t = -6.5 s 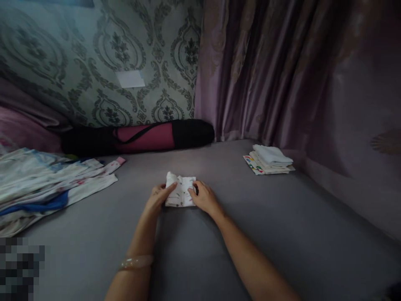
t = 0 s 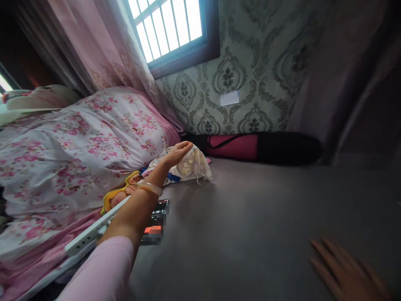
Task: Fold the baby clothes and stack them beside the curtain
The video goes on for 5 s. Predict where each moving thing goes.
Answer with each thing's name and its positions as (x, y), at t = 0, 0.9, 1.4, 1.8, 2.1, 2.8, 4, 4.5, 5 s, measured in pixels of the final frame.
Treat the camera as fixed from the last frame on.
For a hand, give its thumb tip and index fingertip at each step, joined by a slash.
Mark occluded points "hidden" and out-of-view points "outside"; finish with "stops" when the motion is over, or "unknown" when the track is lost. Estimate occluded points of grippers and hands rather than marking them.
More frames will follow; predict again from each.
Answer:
white baby shirt with blue trim and ties: (190, 164) (240, 199) (273, 220) (279, 232) (278, 229) (274, 225) (277, 218) (278, 213) (278, 194)
left hand: (194, 145)/(194, 149) (249, 172)/(249, 175) (273, 196)/(276, 192) (283, 209)/(287, 208) (285, 207)/(286, 207) (284, 204)/(276, 213) (268, 213)/(269, 210) (260, 197)/(258, 198) (245, 152)/(243, 153)

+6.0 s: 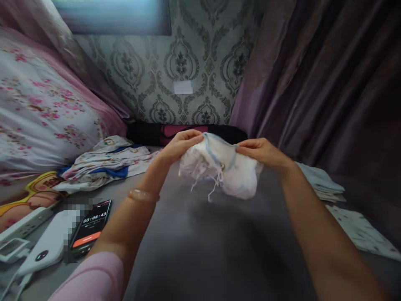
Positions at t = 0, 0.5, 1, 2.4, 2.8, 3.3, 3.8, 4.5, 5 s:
white baby shirt with blue trim and ties: (218, 166) (220, 165) (223, 164) (218, 257) (214, 241) (214, 215) (213, 206) stops
left hand: (205, 141)/(204, 145) (207, 142)/(206, 143) (211, 141)/(210, 142) (187, 170)/(188, 170) (198, 190)/(198, 193) (200, 176)/(197, 177) (199, 172)/(196, 172) (231, 185)/(231, 180) (227, 188)/(231, 180)
right hand: (235, 152)/(232, 154) (235, 150)/(232, 152) (234, 147)/(232, 149) (249, 182)/(245, 182) (230, 195)/(229, 198) (227, 182)/(228, 184) (225, 175)/(228, 177) unknown

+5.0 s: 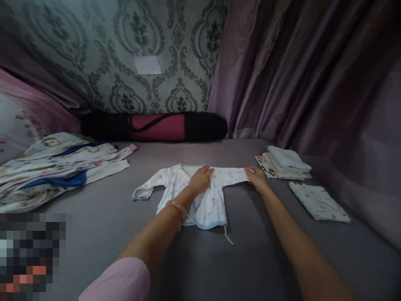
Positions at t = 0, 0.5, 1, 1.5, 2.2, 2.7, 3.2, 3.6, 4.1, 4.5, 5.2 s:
left hand: (208, 178)/(212, 169) (209, 177)/(212, 170) (214, 180)/(213, 169) (217, 179)/(212, 169) (152, 178)/(148, 173) (140, 186)/(142, 185) (127, 188)/(136, 188) (131, 181)/(132, 179) (132, 170)/(133, 173) (129, 175)/(130, 175) (170, 178)/(168, 170)
right hand: (245, 168)/(244, 169) (250, 173)/(252, 173) (213, 175)/(213, 168) (236, 178)/(240, 171) (212, 168)/(208, 164) (179, 163)/(183, 166) (182, 164)/(184, 163) (180, 166)/(177, 166) (176, 173)/(174, 167) (172, 176)/(177, 166) (173, 176)/(176, 166)

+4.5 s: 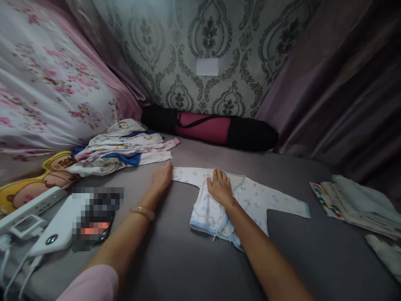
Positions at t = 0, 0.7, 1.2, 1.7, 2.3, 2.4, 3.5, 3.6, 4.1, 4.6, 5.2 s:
left hand: (172, 167)/(171, 167) (207, 181)/(205, 172) (180, 172)/(176, 165) (226, 212)/(226, 214) (223, 223)/(222, 224) (222, 221)/(222, 224) (232, 219)/(234, 220) (233, 223)/(235, 225) (224, 193)/(227, 195) (224, 189)/(232, 188) (230, 186)/(234, 185)
right hand: (209, 179)/(215, 170) (210, 179)/(214, 170) (208, 178)/(213, 169) (235, 202)/(234, 208) (230, 220)/(230, 216) (233, 221)/(230, 218) (233, 206)/(234, 203) (231, 207)/(232, 204) (232, 209)/(232, 212) (238, 192)/(232, 187) (240, 189)/(239, 190)

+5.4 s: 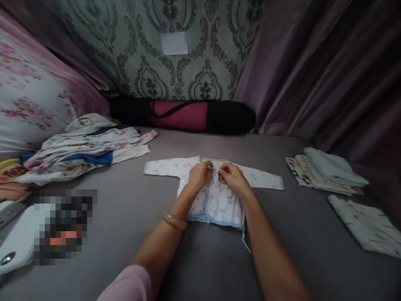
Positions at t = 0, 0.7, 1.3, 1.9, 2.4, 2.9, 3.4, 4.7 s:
left hand: (211, 170)/(213, 168) (216, 174)/(213, 179) (208, 174)/(208, 174) (209, 177)/(207, 174) (212, 221)/(207, 219) (216, 210)/(215, 206) (191, 216)/(194, 204) (205, 222)/(205, 218)
right hand: (220, 172)/(219, 171) (219, 174)/(217, 172) (219, 175)/(214, 173) (250, 220)/(247, 222) (242, 221)/(241, 213) (241, 202)/(236, 200) (225, 225)/(224, 205) (211, 215)/(204, 211)

